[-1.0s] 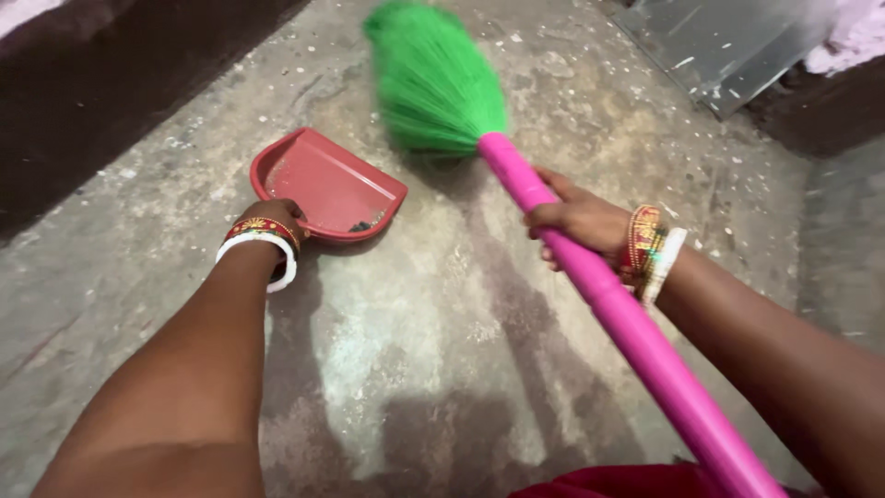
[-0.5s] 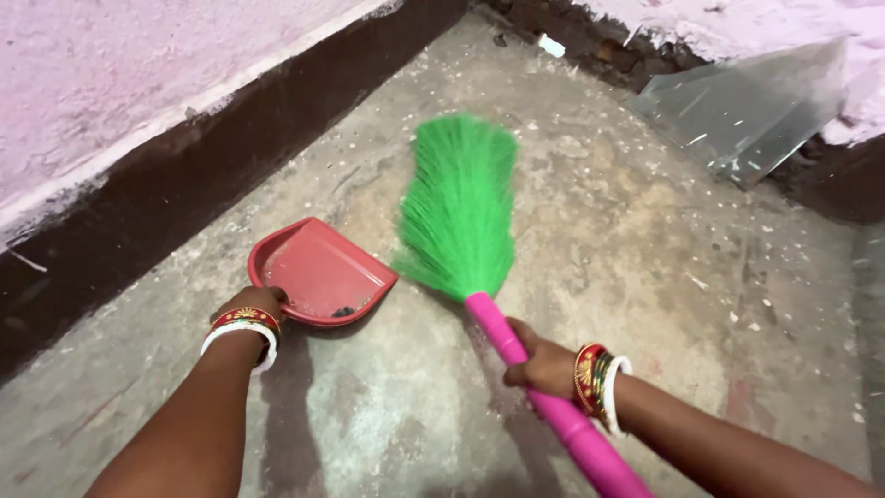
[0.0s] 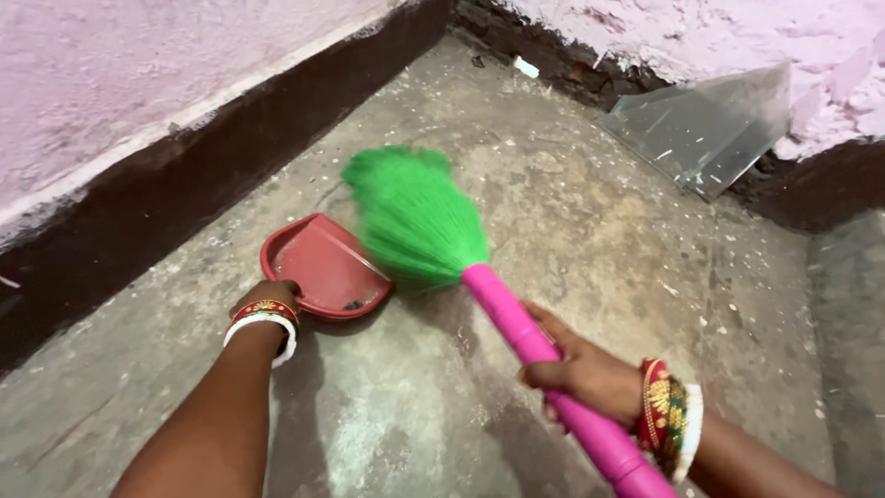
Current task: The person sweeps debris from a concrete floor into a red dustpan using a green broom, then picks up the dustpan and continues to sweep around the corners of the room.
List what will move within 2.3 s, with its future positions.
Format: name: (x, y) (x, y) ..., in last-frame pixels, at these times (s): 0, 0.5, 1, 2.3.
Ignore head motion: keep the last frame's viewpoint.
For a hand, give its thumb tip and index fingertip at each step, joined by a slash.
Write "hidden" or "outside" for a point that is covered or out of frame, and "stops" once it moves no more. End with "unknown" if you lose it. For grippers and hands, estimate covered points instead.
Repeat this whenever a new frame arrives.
red dustpan: (324, 268) (295, 283) (288, 246) (262, 319)
green broom with pink handle: (481, 282) (463, 331) (452, 269) (522, 302)
left hand: (284, 306)/(295, 290) (253, 320)/(259, 308) (266, 293)/(268, 276) (197, 360)/(208, 338)
right hand: (520, 378)/(525, 305) (497, 416)/(493, 343) (496, 364)/(492, 287) (541, 369)/(546, 312)

